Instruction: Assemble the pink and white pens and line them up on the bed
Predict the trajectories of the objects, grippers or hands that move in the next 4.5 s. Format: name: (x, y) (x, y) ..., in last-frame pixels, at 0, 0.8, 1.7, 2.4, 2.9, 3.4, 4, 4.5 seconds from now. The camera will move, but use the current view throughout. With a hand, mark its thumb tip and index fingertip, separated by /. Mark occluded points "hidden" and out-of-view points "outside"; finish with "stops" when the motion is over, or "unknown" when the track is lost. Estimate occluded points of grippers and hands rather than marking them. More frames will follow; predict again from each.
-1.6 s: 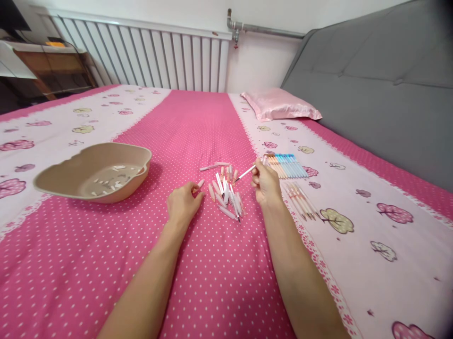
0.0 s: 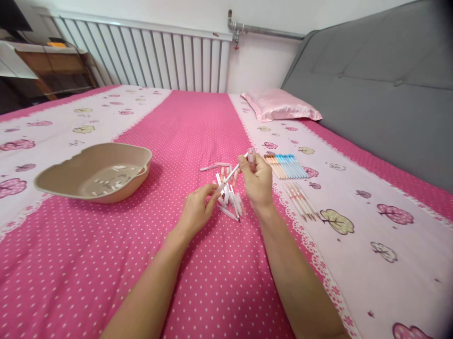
white pen refill: (232, 173) (223, 174) (234, 173) (227, 174) (227, 173) hidden hidden hidden
pink patterned pen cap: (251, 155) (238, 163) (250, 152) (235, 156) (234, 157) (231, 159) stops
right hand: (242, 156)/(246, 171) (240, 160)/(230, 164) (245, 156)/(244, 152) (228, 164)/(227, 160) (226, 165)/(226, 161) (222, 173)/(219, 167) (219, 175)/(222, 170) (218, 177)/(227, 174)

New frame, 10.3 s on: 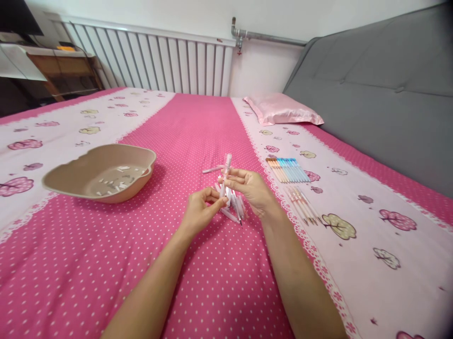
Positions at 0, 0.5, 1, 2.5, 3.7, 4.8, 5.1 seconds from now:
pink patterned pen cap: (227, 165) (229, 165) (226, 166) (227, 163) (224, 166) (241, 157) (239, 155)
left hand: (229, 199)/(223, 202) (226, 192)/(230, 195) (227, 194)/(232, 200) (228, 199)/(229, 204) (229, 200)/(219, 203) (227, 196)/(235, 204) (230, 202)/(230, 210)
right hand: (222, 182)/(222, 172) (223, 182)/(224, 173) (223, 184)/(222, 175) (224, 182)/(222, 172) (219, 184)/(222, 175) (235, 172)/(233, 162) (233, 173)/(232, 164)

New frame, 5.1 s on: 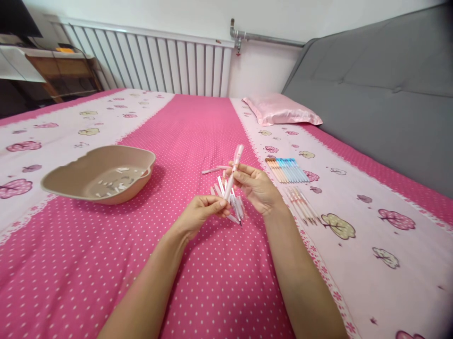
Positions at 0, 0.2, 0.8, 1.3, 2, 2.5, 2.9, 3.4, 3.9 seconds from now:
pink pen barrel: (229, 188) (228, 190) (226, 193) (224, 192) (213, 182) (212, 182) (223, 173) (274, 176) (326, 199)
pink patterned pen cap: (238, 156) (236, 157) (233, 161) (231, 162) (214, 155) (209, 155) (221, 146) (271, 153) (316, 180)
left hand: (229, 203)/(230, 210) (231, 205)/(228, 210) (234, 208)/(221, 214) (230, 205)/(218, 212) (221, 195)/(213, 204) (218, 196)/(212, 203) (224, 193)/(217, 193) (214, 187)/(208, 189) (213, 187)/(207, 190)
right hand: (232, 174)/(231, 165) (231, 175)/(230, 167) (226, 179)/(230, 169) (224, 180)/(228, 171) (210, 193)/(218, 185) (208, 195)/(217, 188) (220, 182)/(225, 179) (272, 186)/(275, 183) (329, 206)/(329, 203)

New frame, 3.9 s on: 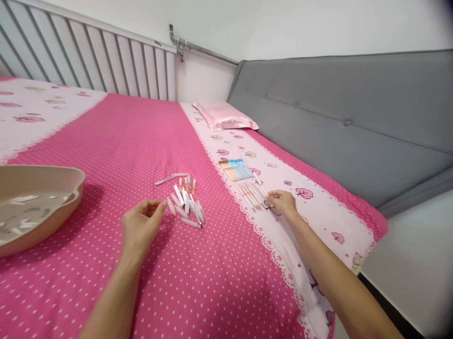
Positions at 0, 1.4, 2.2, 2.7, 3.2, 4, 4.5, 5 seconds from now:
pink pen barrel: (265, 192) (260, 196) (253, 206) stops
pink patterned pen cap: (256, 179) (250, 186) (242, 197) stops
white pen refill: hidden hidden hidden hidden hidden (191, 198) (194, 191) (197, 173)
left hand: (168, 202)/(162, 206) (168, 202)/(163, 206) (163, 204)/(160, 209) (156, 207)/(156, 211) (165, 211)/(166, 216) (175, 212)/(170, 214) (173, 208)/(172, 209) (174, 206)/(176, 203)
right hand: (267, 197)/(268, 195) (263, 201)/(263, 200) (243, 183)/(246, 177) (187, 176)/(187, 168) (195, 202)/(199, 207) (192, 206)/(195, 210) (193, 185)/(193, 188) (203, 164)/(203, 168)

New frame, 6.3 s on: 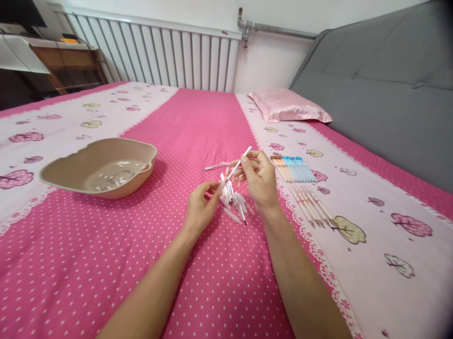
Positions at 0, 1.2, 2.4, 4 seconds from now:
pink pen barrel: (221, 186) (220, 184) (222, 185) (211, 178)
white pen refill: (238, 164) (226, 169) (224, 168) (211, 163)
left hand: (222, 189)/(222, 187) (220, 188)/(221, 184) (226, 190)/(226, 186) (214, 184)/(213, 181)
right hand: (242, 156)/(244, 160) (231, 167)/(226, 154) (231, 171)/(220, 156) (245, 203)/(243, 201)

